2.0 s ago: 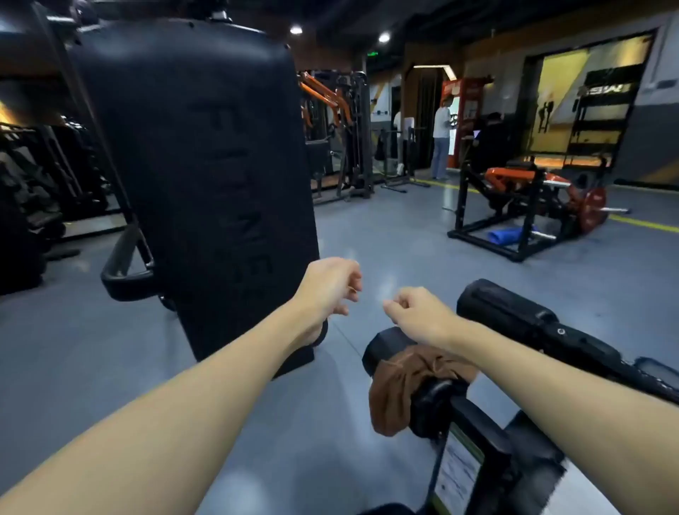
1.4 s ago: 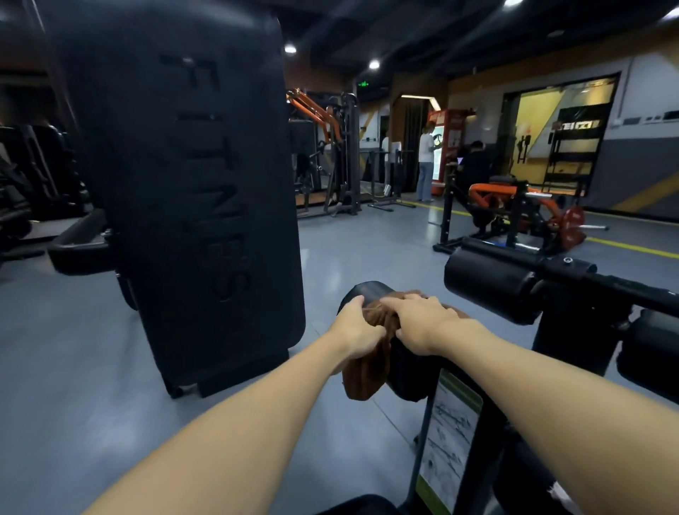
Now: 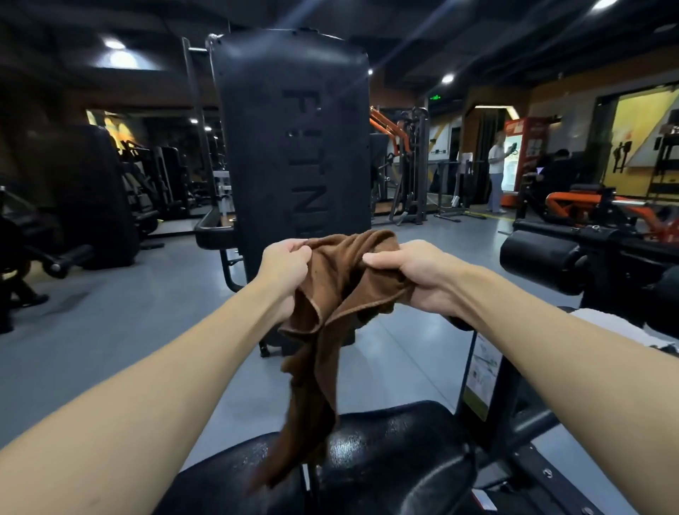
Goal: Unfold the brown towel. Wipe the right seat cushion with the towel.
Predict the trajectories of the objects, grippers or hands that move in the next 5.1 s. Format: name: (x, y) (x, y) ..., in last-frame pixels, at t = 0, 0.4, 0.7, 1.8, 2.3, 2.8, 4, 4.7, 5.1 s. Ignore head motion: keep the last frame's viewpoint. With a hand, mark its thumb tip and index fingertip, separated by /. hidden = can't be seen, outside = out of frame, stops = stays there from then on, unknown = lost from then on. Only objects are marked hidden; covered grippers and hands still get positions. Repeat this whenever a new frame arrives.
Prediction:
brown towel: (331, 308) (317, 340) (359, 360) (352, 390) (324, 366) (346, 385) (368, 424) (372, 404) (380, 420)
left hand: (305, 252)/(322, 246) (288, 227)/(302, 216) (308, 263)/(275, 224) (284, 338)/(282, 317) (234, 288)/(239, 264) (261, 293)/(257, 308) (267, 365)/(281, 345) (328, 376)/(330, 385) (373, 390)/(393, 396)
right hand: (365, 260)/(363, 261) (362, 294)/(355, 288) (387, 268)/(372, 264) (409, 312)/(399, 278) (425, 295)/(410, 296) (416, 305)/(413, 311) (434, 342)/(429, 328) (398, 364)/(401, 370) (361, 449)/(362, 389)

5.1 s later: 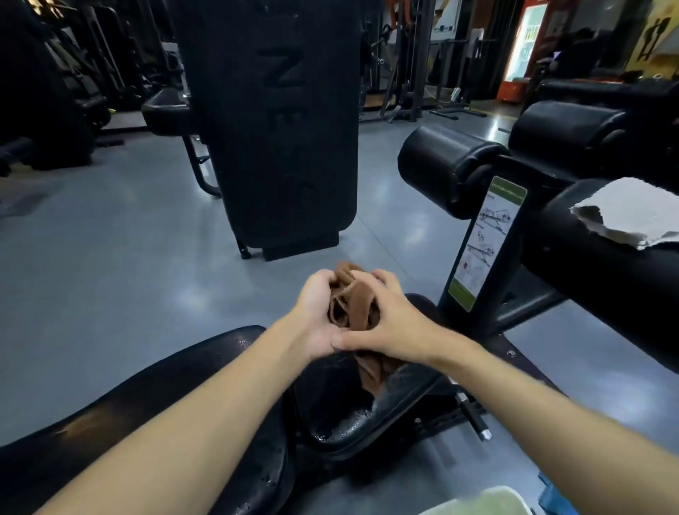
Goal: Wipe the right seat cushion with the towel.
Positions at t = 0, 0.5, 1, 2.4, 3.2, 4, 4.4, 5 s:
brown towel: (358, 310) (424, 329) (414, 313) (423, 351) (404, 323) (400, 324) (407, 360) (384, 325)
left hand: (350, 280)/(374, 285) (376, 356)/(361, 312) (375, 368)/(360, 316) (358, 387)/(350, 330) (358, 387)/(352, 331) (350, 389)/(338, 337) stops
right hand: (334, 340)/(338, 278) (429, 345)/(427, 312) (396, 305)/(396, 285) (416, 383)/(403, 348) (365, 326)/(361, 303) (353, 317)/(358, 302) (372, 373)/(370, 352) (343, 310)/(349, 311)

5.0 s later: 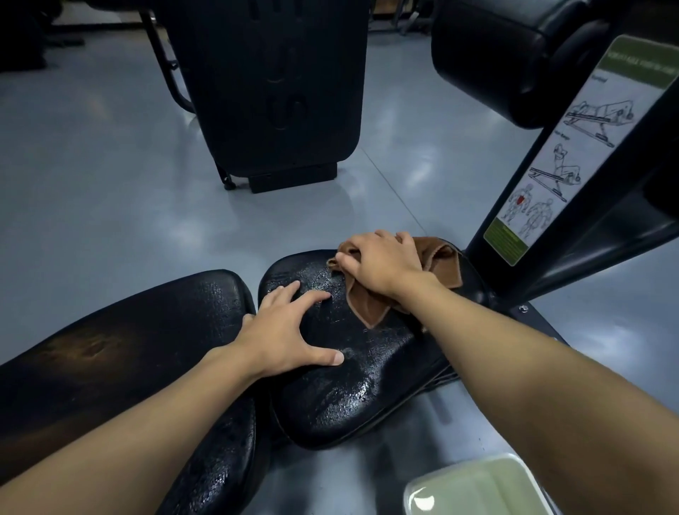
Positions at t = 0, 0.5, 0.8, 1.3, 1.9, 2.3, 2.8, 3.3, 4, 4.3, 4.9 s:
brown towel: (393, 276) (410, 350) (389, 297) (401, 333) (386, 279) (396, 348) (373, 282) (372, 362) (346, 279) (363, 333) (338, 297)
left hand: (343, 360)/(329, 291) (343, 361)/(328, 293) (336, 359)/(326, 291) (322, 355)/(303, 285) (290, 346)/(279, 294) (276, 361)/(273, 296) (278, 360)/(276, 296) (277, 359)/(276, 295) (277, 359)/(275, 296) (277, 360)/(274, 296) (274, 361)/(263, 298)
right hand: (338, 254)/(347, 255) (374, 376)/(371, 342) (339, 284)/(341, 266) (362, 342)/(355, 308) (343, 259)/(347, 252) (367, 374)/(354, 334) (330, 266)/(335, 257) (342, 393)/(321, 355) (310, 268)/(310, 257) (326, 346)/(314, 314) (299, 291)/(292, 268)

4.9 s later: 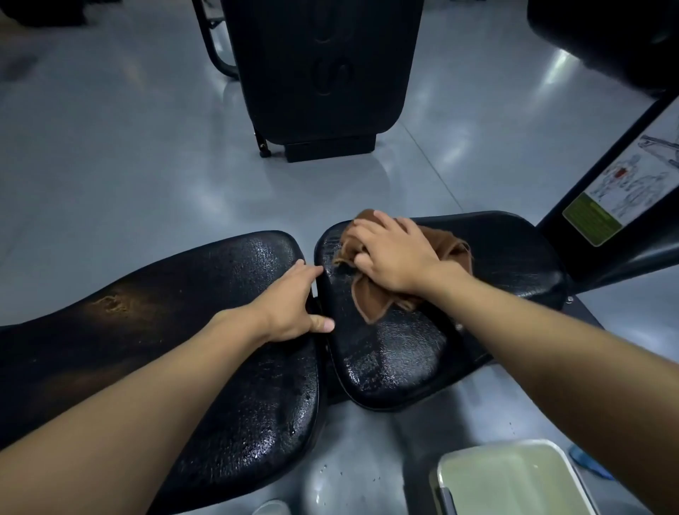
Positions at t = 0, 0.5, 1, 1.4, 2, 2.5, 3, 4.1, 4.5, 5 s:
brown towel: (398, 265) (406, 305) (391, 319) (358, 255) (396, 388) (379, 289) (372, 271) (410, 256) (520, 285) (440, 339)
left hand: (331, 324)/(319, 262) (328, 334)/(320, 263) (303, 337)/(294, 270) (302, 339)/(297, 270) (306, 346)/(296, 280) (303, 340)/(297, 276) (302, 339)/(296, 272) (302, 339)/(296, 277) (323, 316)/(334, 283) (316, 315)/(326, 284)
right hand: (359, 256)/(350, 233) (366, 314)/(348, 285) (354, 320)/(337, 296) (320, 251)/(312, 238) (375, 434)/(344, 400) (343, 278)/(328, 253) (333, 275)/(318, 256) (370, 239)/(367, 219) (486, 278)/(489, 247) (407, 347)/(397, 307)

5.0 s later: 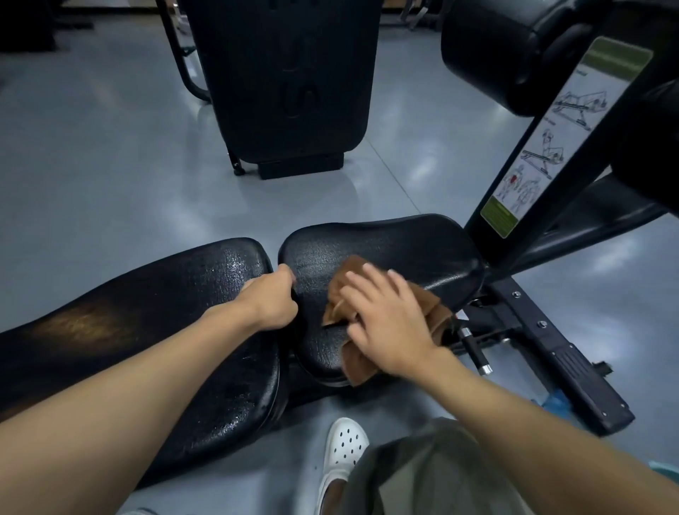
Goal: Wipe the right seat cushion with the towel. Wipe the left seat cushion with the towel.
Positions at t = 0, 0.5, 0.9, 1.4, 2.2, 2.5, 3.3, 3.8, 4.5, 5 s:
brown towel: (382, 319) (385, 245) (278, 267) (216, 308) (227, 278) (224, 277) (230, 387) (223, 314) (215, 326) (210, 407)
left hand: (277, 304)/(287, 280) (266, 305)/(288, 279) (251, 216)/(267, 236) (203, 274)/(183, 246) (254, 246)/(237, 234) (250, 252)/(246, 233) (267, 370)/(263, 329) (262, 286)/(248, 258) (239, 294)/(237, 270) (242, 374)/(241, 337)
right hand: (354, 326)/(348, 295) (345, 229)/(354, 224) (259, 250)/(253, 224) (275, 267)/(265, 246) (273, 275)/(273, 257) (279, 273)/(278, 248) (281, 288)/(283, 262) (276, 286)/(280, 262) (275, 285)/(280, 262) (280, 288)/(284, 266)

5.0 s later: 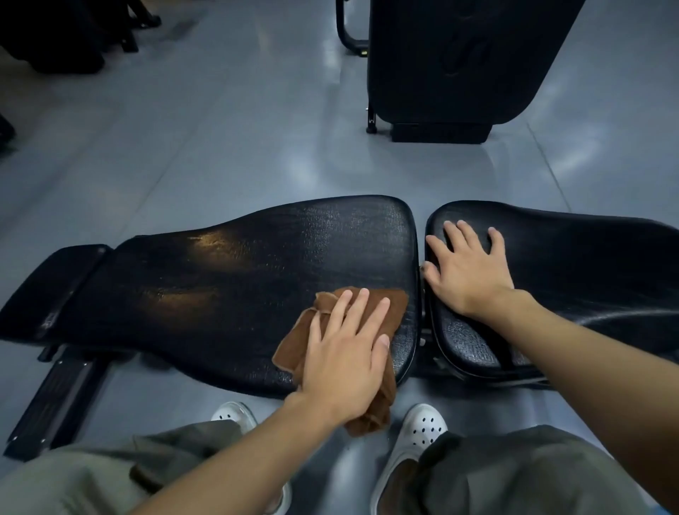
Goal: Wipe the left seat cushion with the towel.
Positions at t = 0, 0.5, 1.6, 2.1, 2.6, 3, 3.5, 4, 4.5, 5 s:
brown towel: (345, 354) (342, 248) (311, 361) (325, 269) (321, 232) (305, 312) (286, 343) (302, 239) (292, 264) (263, 369)
left hand: (382, 335)/(383, 297) (369, 226)/(369, 204) (349, 348)/(354, 306) (352, 244)/(352, 221) (345, 211)/(343, 193) (335, 289)/(334, 259) (319, 316)/(320, 284) (325, 214)/(323, 196) (317, 240)/(315, 220) (295, 350)/(296, 311)
right hand: (429, 260)/(433, 237) (401, 258)/(402, 236) (402, 256)/(402, 234) (385, 251)/(392, 231) (385, 254)/(391, 235) (384, 254)/(392, 233) (354, 262)/(364, 239) stops

